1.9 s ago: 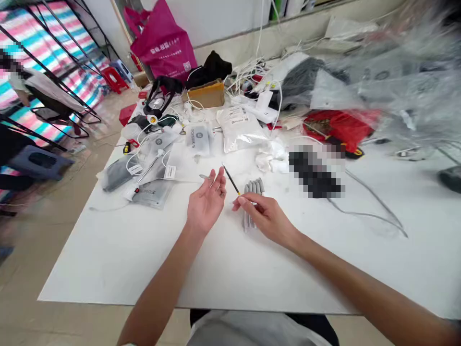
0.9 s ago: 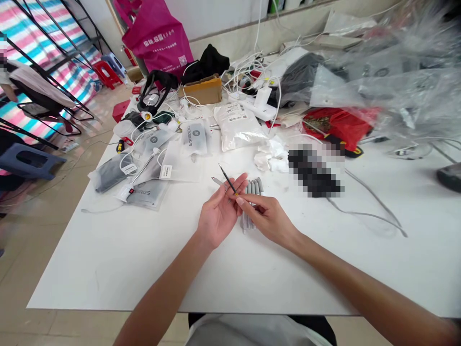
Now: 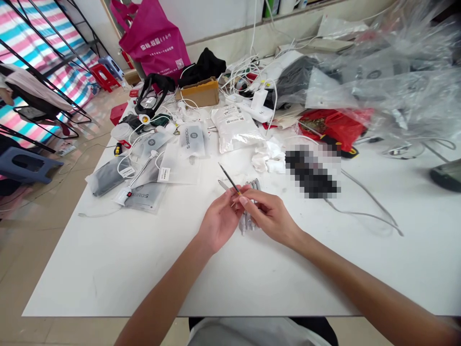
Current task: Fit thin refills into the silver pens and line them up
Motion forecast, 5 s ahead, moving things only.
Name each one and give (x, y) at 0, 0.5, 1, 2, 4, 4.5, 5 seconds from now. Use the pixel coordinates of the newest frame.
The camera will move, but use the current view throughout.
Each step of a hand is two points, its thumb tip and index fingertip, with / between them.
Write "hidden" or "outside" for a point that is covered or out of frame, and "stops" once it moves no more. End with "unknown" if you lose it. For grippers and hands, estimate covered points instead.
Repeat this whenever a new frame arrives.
thin black pen refill: (230, 180) (238, 173) (242, 168) (238, 172) (239, 173) (241, 172) (237, 176)
left hand: (233, 188)/(241, 190) (240, 193)/(244, 197) (239, 192)/(244, 194) (242, 195)/(243, 195) unknown
right hand: (242, 200)/(236, 209) (247, 196)/(235, 197) (250, 188)/(238, 194) (246, 191)/(237, 197) (248, 191)/(241, 192) stops

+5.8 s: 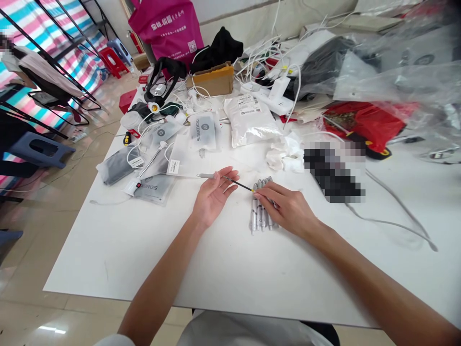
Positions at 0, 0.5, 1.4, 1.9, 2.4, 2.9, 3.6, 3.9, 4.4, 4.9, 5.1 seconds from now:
silver pen with grey grip: (209, 176) (215, 180) (217, 176) (224, 177) (235, 182) (235, 182) (226, 177) (226, 174) (230, 178) (224, 178) (225, 179)
white upper pen barrel: hidden hidden (276, 186) (264, 190) (262, 199) (260, 199) (251, 199) (255, 201) (256, 200) (278, 184) (276, 187)
left hand: (219, 171)/(231, 169) (231, 178)/(240, 179) (229, 175)/(236, 183) (231, 176)/(233, 193) (239, 182)/(242, 199) (240, 180)/(243, 197) (233, 174)/(234, 193) (233, 175)/(236, 195) (239, 181)/(243, 201) (235, 177)/(243, 191) (237, 179)/(244, 192)
right hand: (260, 196)/(255, 198) (260, 196)/(257, 196) (269, 193)/(274, 175) (262, 192)/(259, 180) (258, 202)/(254, 194) (255, 201)/(255, 199) (254, 202)/(251, 201) (254, 203)/(249, 200) (253, 202)/(249, 198) (274, 189)/(278, 182) (269, 193)/(277, 186)

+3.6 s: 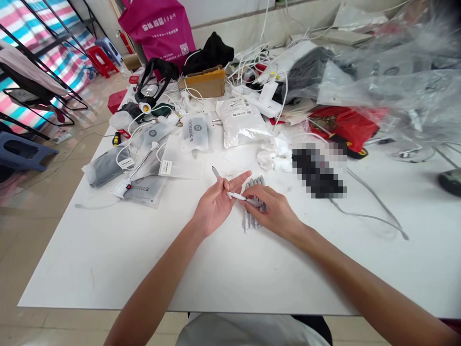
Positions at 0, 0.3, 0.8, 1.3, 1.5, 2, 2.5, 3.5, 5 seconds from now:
silver pen with grey grip: (218, 176) (218, 174) (222, 177) (217, 178) (217, 178) (227, 182) (216, 178) (209, 174) (222, 179)
white upper pen barrel: (243, 198) (247, 200) (248, 199) (269, 182) (266, 185) (257, 197) (255, 201) (251, 201) hidden
left hand: (225, 174)/(227, 192) (225, 174)/(229, 194) (231, 180)/(236, 199) (227, 176)/(235, 190) (229, 178)/(236, 191) (236, 183)/(241, 195) (226, 176)/(233, 191) (223, 176)/(231, 187) (222, 180)/(227, 186)
right hand: (246, 201)/(243, 200) (246, 202)/(242, 198) (245, 201)/(242, 197) (264, 187)/(268, 181) (260, 191)/(267, 184) (253, 202)/(259, 196) (249, 205)/(249, 197) (245, 203)/(235, 196) (254, 186)/(260, 172)

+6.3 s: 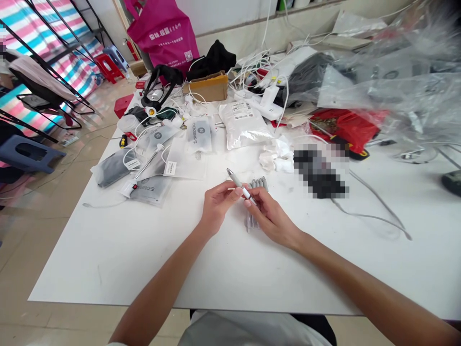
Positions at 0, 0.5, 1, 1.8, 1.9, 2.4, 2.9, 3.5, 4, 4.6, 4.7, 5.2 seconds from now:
silver pen with grey grip: (241, 187) (240, 188) (238, 191) (226, 185) (227, 186) (227, 184) (228, 182) (235, 183) stops
left hand: (242, 190)/(246, 190) (243, 191)/(246, 190) (235, 184)/(242, 186) (227, 178)/(233, 184) (228, 179)/(234, 185) (227, 177)/(239, 183) (224, 177)/(235, 179) (229, 179)/(233, 179) (224, 176)/(226, 180) (221, 174)/(224, 175) stops
right hand: (247, 200)/(244, 200) (248, 198)/(244, 203) (261, 184)/(255, 191) (299, 169)/(324, 157) (299, 169)/(323, 157) (287, 167)/(302, 154) (235, 201)/(238, 199) (252, 188)/(249, 195) (253, 189)/(249, 191) (250, 190)/(249, 194) (250, 191)/(249, 194) (253, 187)/(252, 195)

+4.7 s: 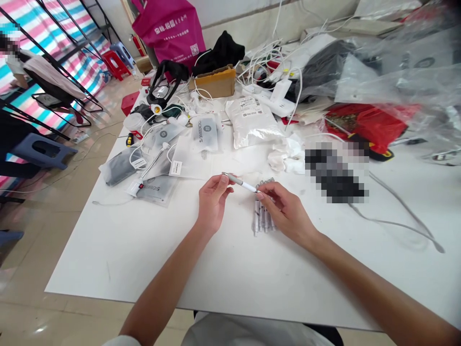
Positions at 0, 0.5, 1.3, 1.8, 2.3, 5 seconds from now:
silver pen with grey grip: (243, 184) (244, 185) (309, 194) (309, 196) (313, 179) hidden
left hand: (227, 176)/(231, 180) (227, 176)/(230, 179) (210, 172)/(226, 173) (212, 172)/(225, 175) (248, 192)/(253, 189) (256, 198)/(247, 183)
right hand: (258, 194)/(257, 197) (262, 190)/(261, 197) (335, 154)/(335, 181) (342, 157)/(340, 181) (317, 184)/(306, 181) (287, 190)/(284, 187)

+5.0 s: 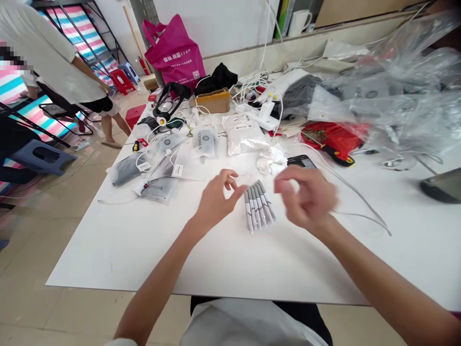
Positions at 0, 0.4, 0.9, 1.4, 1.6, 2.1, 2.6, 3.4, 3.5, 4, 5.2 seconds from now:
silver pen with grey grip: (249, 210) (249, 210) (241, 200) (228, 178) (239, 186) (260, 171) (241, 185) stops
left hand: (246, 194)/(239, 182) (243, 200)/(245, 195) (239, 206)/(243, 197) (233, 184)/(231, 181) (239, 189)/(236, 187) (234, 187)/(234, 183) (233, 184)/(235, 183) (229, 181)/(232, 183) (228, 180)/(233, 178) (226, 180)/(231, 182) (235, 188)/(235, 186)
right hand: (268, 183)/(266, 182) (255, 192)/(260, 198) (256, 190)/(261, 196) (257, 192)/(258, 187) (252, 196)/(246, 188) (269, 180)/(267, 174) (255, 194)/(246, 186) (254, 194)/(245, 187) (253, 192)/(245, 192) (250, 190)/(246, 203) (254, 192)/(252, 191)

